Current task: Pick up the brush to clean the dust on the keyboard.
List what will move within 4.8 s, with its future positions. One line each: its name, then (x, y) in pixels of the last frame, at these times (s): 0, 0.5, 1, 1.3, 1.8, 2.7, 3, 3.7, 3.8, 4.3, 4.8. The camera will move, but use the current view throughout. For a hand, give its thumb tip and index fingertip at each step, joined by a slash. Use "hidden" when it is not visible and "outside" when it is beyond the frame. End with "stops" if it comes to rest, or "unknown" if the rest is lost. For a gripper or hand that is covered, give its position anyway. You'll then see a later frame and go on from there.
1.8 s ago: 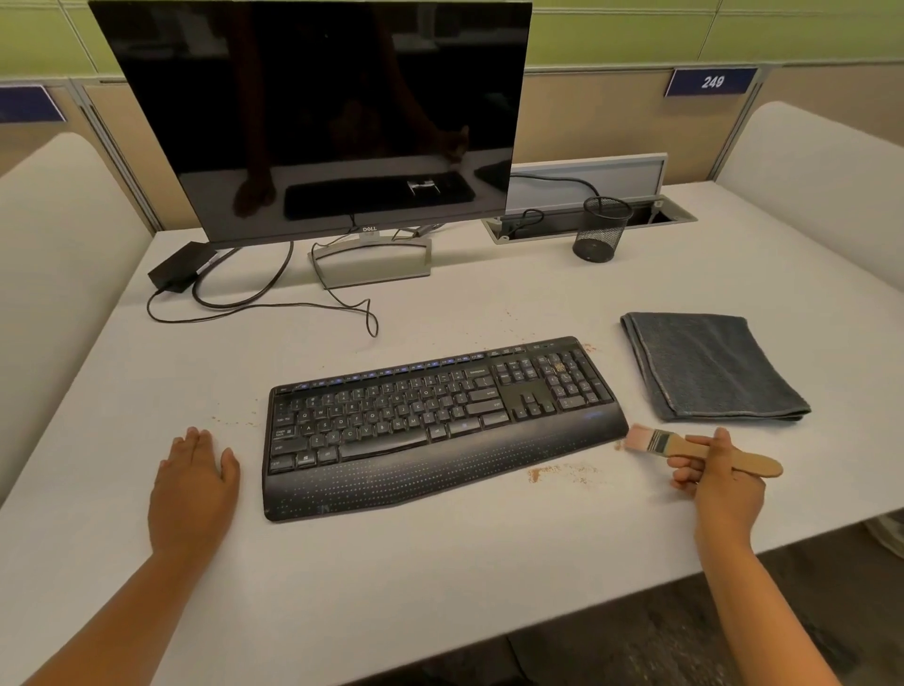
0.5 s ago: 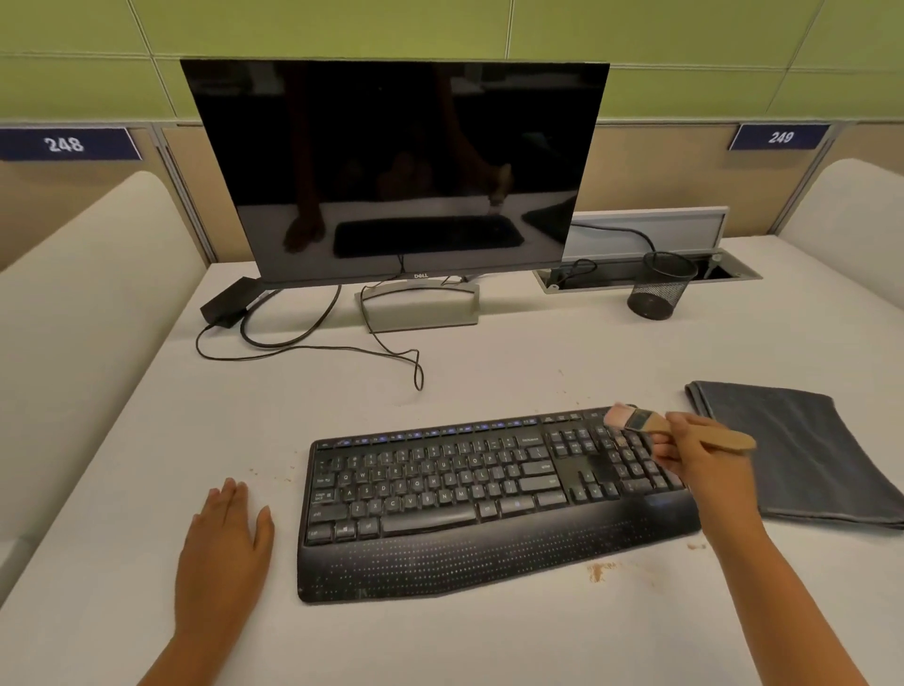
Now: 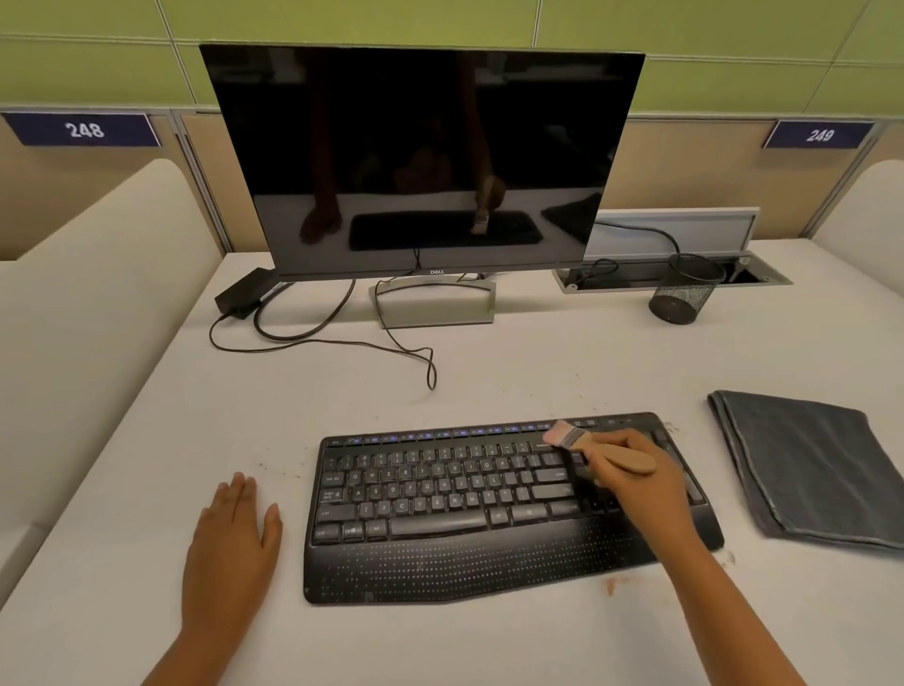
wooden-handled brush with pink bristles: (597, 448) (587, 435) (628, 431) (660, 430) (700, 426) (683, 414) (693, 428) (685, 423) (700, 441) (672, 403) (677, 433)
left hand: (268, 513)/(243, 486) (268, 513)/(242, 485) (271, 511)/(242, 480) (274, 505)/(241, 470) (273, 495)/(240, 463) stops
right hand: (593, 445)/(592, 440) (579, 435)/(584, 434) (618, 424)/(627, 432) (656, 420)/(667, 431) (690, 416)/(696, 426) (667, 401)/(677, 411) (680, 425)/(680, 430) (685, 425)/(676, 428) (700, 443)/(693, 448) (665, 401)/(660, 406) (678, 431)/(678, 454)

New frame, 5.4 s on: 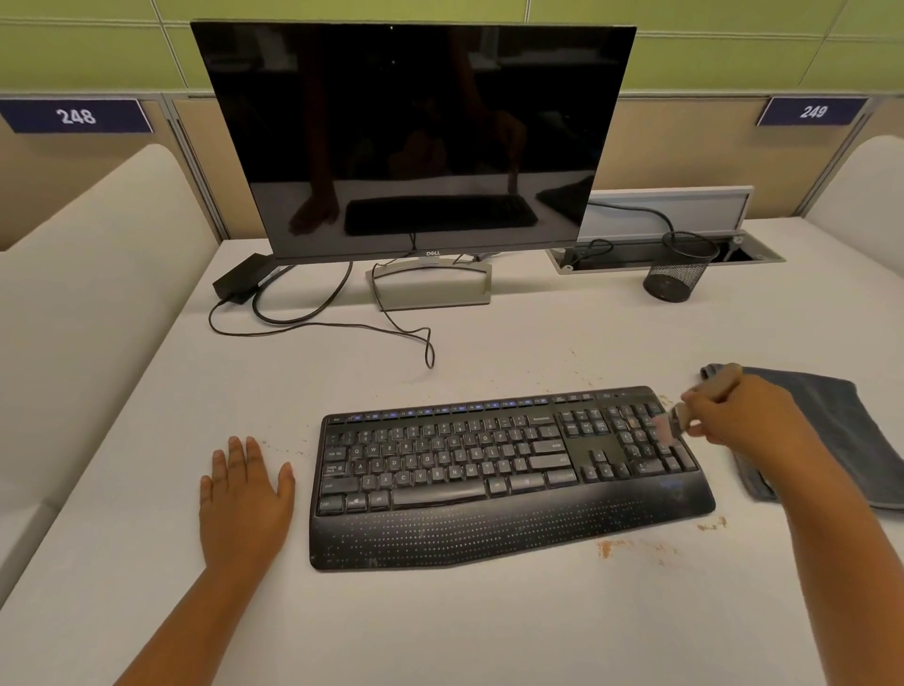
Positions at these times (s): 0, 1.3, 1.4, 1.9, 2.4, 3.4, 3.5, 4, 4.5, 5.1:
wooden-handled brush with pink bristles: (695, 405) (684, 411) (669, 387) (668, 405) (675, 415) (649, 419) (642, 411) (616, 416) (614, 404) (610, 411)
right hand: (692, 392)/(693, 421) (678, 400)/(678, 411) (664, 381)/(656, 387) (657, 397)/(672, 422) (657, 402)/(676, 428) (676, 387)/(648, 404) (665, 389)/(637, 397) (621, 368)/(609, 406) (622, 352)/(607, 394) (617, 359)/(605, 400)

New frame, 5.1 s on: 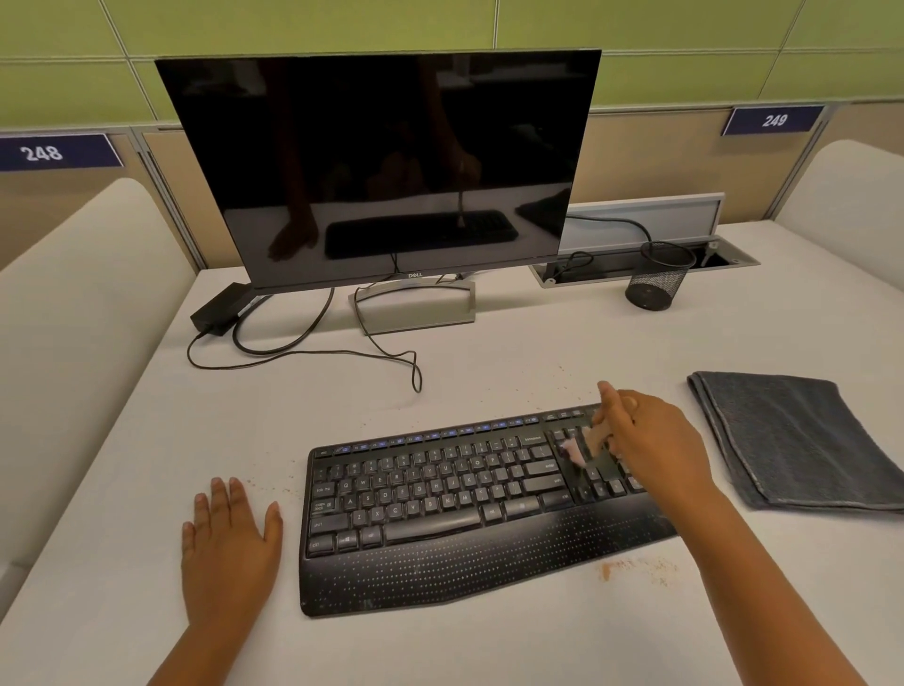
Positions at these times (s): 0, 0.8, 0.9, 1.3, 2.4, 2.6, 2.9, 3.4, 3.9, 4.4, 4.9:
wooden-handled brush with pink bristles: (600, 430) (570, 420) (568, 399) (566, 415) (601, 440) (614, 450) (613, 451) (591, 401) (556, 402) (501, 425) (594, 411)
right hand: (604, 378)/(595, 418) (558, 360)/(567, 395) (553, 354)/(559, 378) (545, 356)/(562, 391) (593, 397)/(598, 437) (603, 395)/(606, 438) (615, 386)/(614, 431) (598, 372)/(593, 403) (551, 384)/(552, 398) (491, 400)/(508, 418) (583, 393)/(598, 404)

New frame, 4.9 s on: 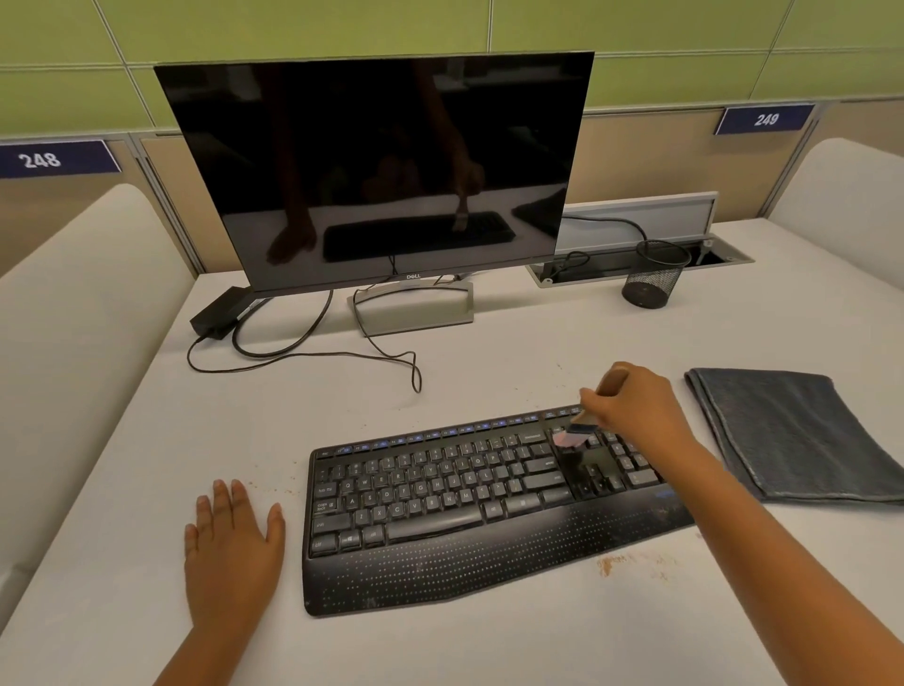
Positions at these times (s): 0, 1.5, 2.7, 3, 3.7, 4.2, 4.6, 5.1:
wooden-handled brush with pink bristles: (593, 407) (650, 409) (668, 404) (660, 409) (680, 423) (681, 421) (685, 420) (690, 434)
right hand: (582, 390)/(597, 401) (641, 388)/(652, 400) (666, 389)/(675, 401) (653, 392)/(663, 409) (670, 402)/(683, 421) (677, 404)/(685, 423) (683, 401)/(686, 420) (676, 412)/(690, 438)

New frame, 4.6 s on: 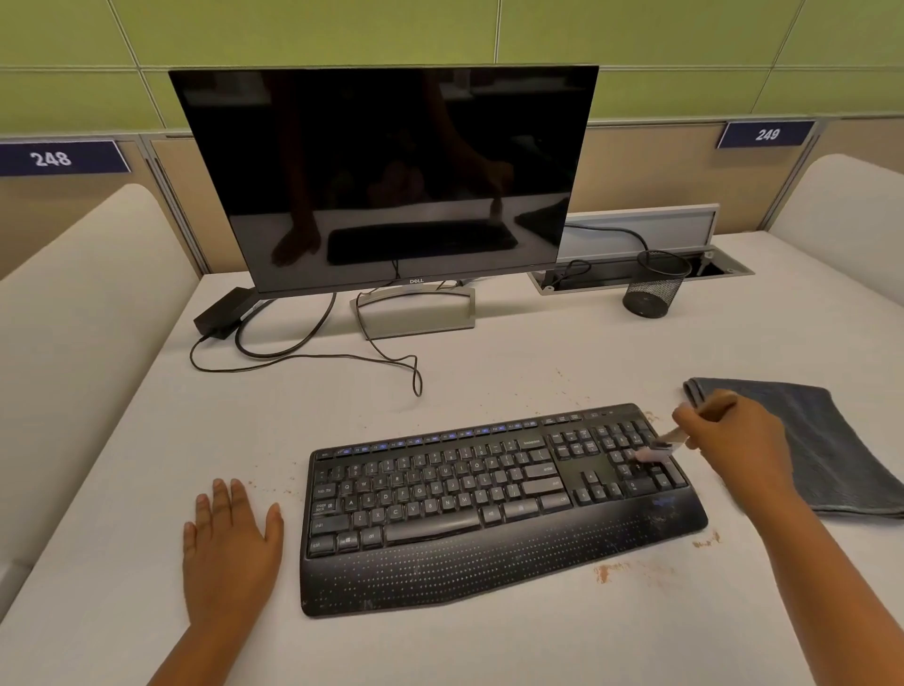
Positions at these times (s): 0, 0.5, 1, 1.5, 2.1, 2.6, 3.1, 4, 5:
wooden-handled brush with pink bristles: (684, 429) (688, 442) (681, 412) (643, 392) (690, 468) (632, 395) (643, 421) (675, 446) (668, 480)
right hand: (682, 410)/(684, 429) (674, 421)/(688, 446) (675, 386)/(698, 420) (640, 369)/(653, 399) (690, 441)/(706, 468) (630, 368)/(645, 400) (646, 402)/(660, 427) (672, 419)/(674, 446) (666, 481)/(664, 469)

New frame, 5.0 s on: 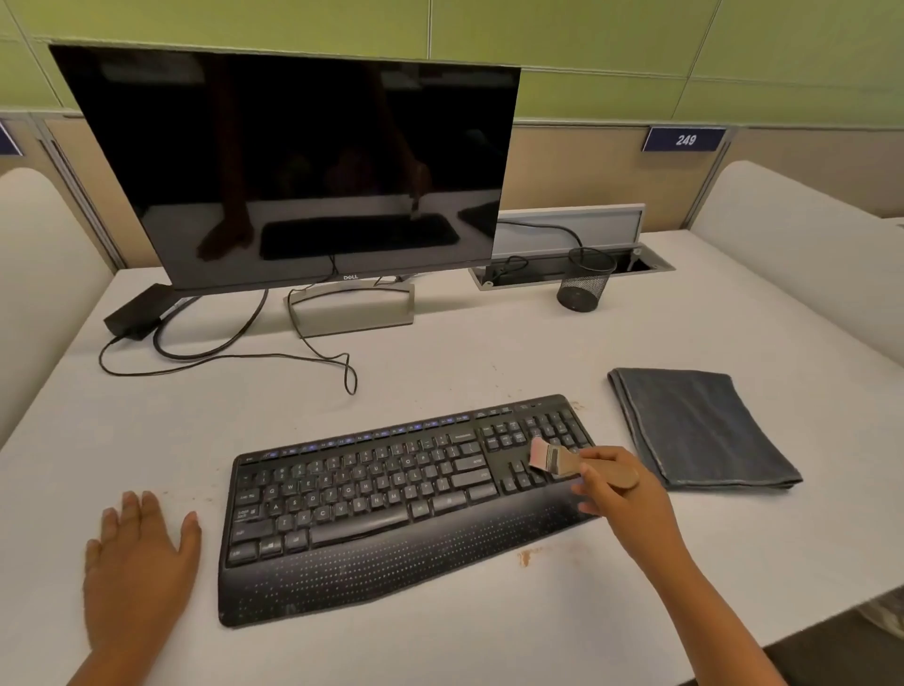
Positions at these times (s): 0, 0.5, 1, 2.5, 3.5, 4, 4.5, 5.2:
wooden-handled brush with pink bristles: (582, 465) (465, 417) (501, 432) (614, 428) (653, 518) (674, 518) (637, 529) (600, 497)
left hand: (186, 520)/(138, 503) (184, 520)/(137, 510) (186, 516)/(139, 503) (184, 540)/(145, 519) (164, 544)/(118, 524) (165, 542)/(118, 521) (165, 541)/(118, 522) (172, 539)/(119, 523)
right hand: (581, 467)/(578, 455) (452, 414)/(453, 421) (501, 434)/(499, 438) (619, 427)/(624, 443) (645, 504)/(648, 522) (667, 510)/(666, 522) (621, 508)/(633, 534) (596, 501)/(595, 507)

